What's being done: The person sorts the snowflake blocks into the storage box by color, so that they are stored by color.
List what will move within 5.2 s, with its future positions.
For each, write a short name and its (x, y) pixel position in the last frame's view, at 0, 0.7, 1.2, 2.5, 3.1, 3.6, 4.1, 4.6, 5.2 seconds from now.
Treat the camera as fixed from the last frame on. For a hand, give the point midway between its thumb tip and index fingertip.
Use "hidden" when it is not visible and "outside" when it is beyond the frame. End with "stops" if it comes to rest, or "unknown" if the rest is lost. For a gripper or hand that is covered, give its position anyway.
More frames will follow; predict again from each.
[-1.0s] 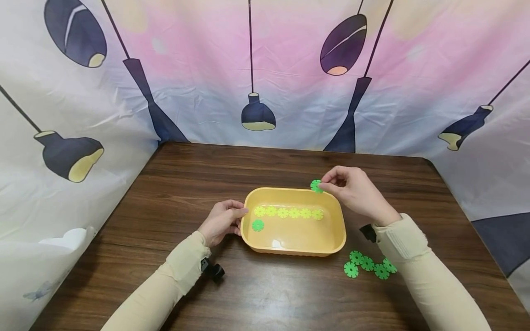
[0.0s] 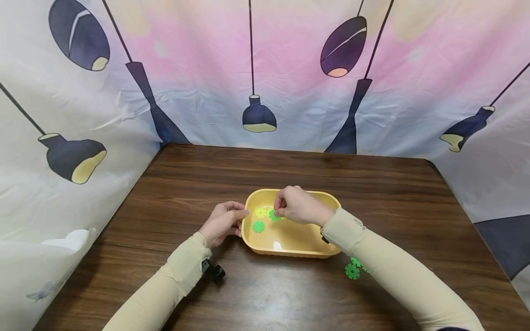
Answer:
green snowflake block: (274, 215) (273, 226) stops
right hand: (269, 214) (266, 224) (266, 224) (337, 199) (379, 251) (379, 264) stops

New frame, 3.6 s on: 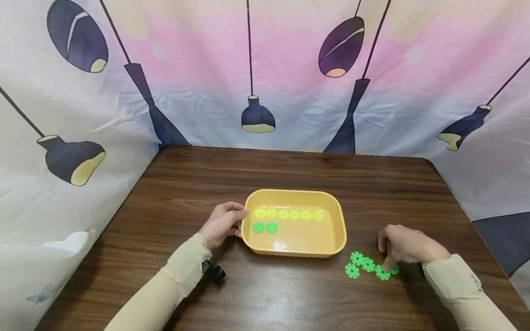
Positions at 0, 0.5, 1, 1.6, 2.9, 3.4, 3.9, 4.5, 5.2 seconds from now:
green snowflake block: (392, 268) (392, 268) (392, 267) (392, 267) (378, 243) (366, 221) (354, 201) (345, 189) (315, 196)
right hand: (378, 263) (378, 262) (379, 265) (378, 264) (370, 240) (362, 220) (352, 200) (344, 190) (312, 196)

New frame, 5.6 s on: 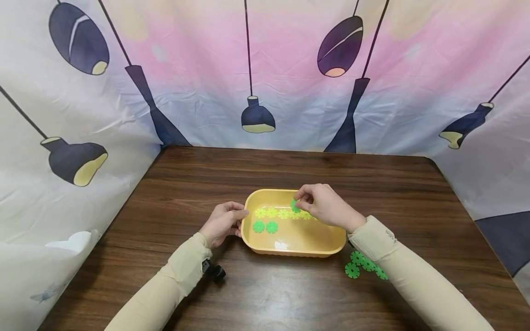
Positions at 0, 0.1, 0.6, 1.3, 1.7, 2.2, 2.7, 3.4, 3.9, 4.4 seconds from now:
green snowflake block: (296, 206) (296, 207) (285, 209) (286, 225) stops
right hand: (290, 204) (289, 206) (279, 207) (280, 223) (280, 225) (281, 224) (297, 208) (364, 231) (365, 260) (362, 260)

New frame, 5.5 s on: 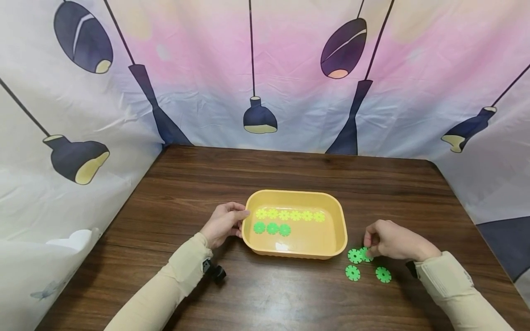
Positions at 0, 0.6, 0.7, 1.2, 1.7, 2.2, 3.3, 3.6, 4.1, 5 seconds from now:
green snowflake block: (366, 255) (364, 247) (365, 246) (364, 231) (357, 214) (340, 201) (299, 225) (299, 227) stops
right hand: (362, 254) (361, 246) (362, 245) (362, 231) (353, 214) (337, 202) (294, 224) (293, 227) (295, 227) (297, 223)

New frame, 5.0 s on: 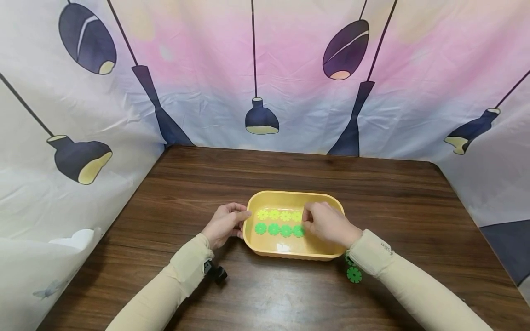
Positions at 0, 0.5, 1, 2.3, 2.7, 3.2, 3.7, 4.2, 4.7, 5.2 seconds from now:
green snowflake block: (350, 260) (350, 260) (350, 260) (350, 258) (350, 258) (351, 257) (351, 258) (361, 242) (362, 223) (354, 203)
right hand: (298, 224) (319, 208) (359, 212) (342, 262) (344, 261) (345, 258) (349, 255) (358, 241) (360, 222) (353, 202)

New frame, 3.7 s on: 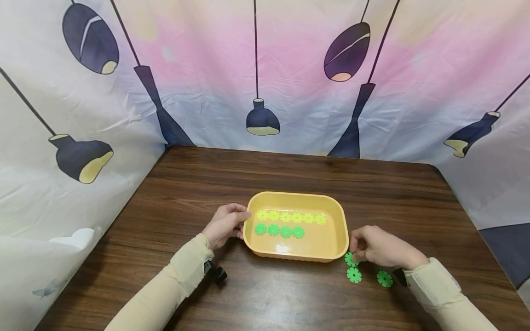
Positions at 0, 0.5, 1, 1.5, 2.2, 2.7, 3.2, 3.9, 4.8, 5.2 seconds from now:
green snowflake block: (351, 259) (361, 243) (362, 224) (354, 204) (323, 212) (313, 225) (312, 233) stops
right hand: (348, 257) (358, 242) (360, 223) (353, 203) (320, 211) (308, 224) (305, 231) (304, 231) (309, 224) (357, 221)

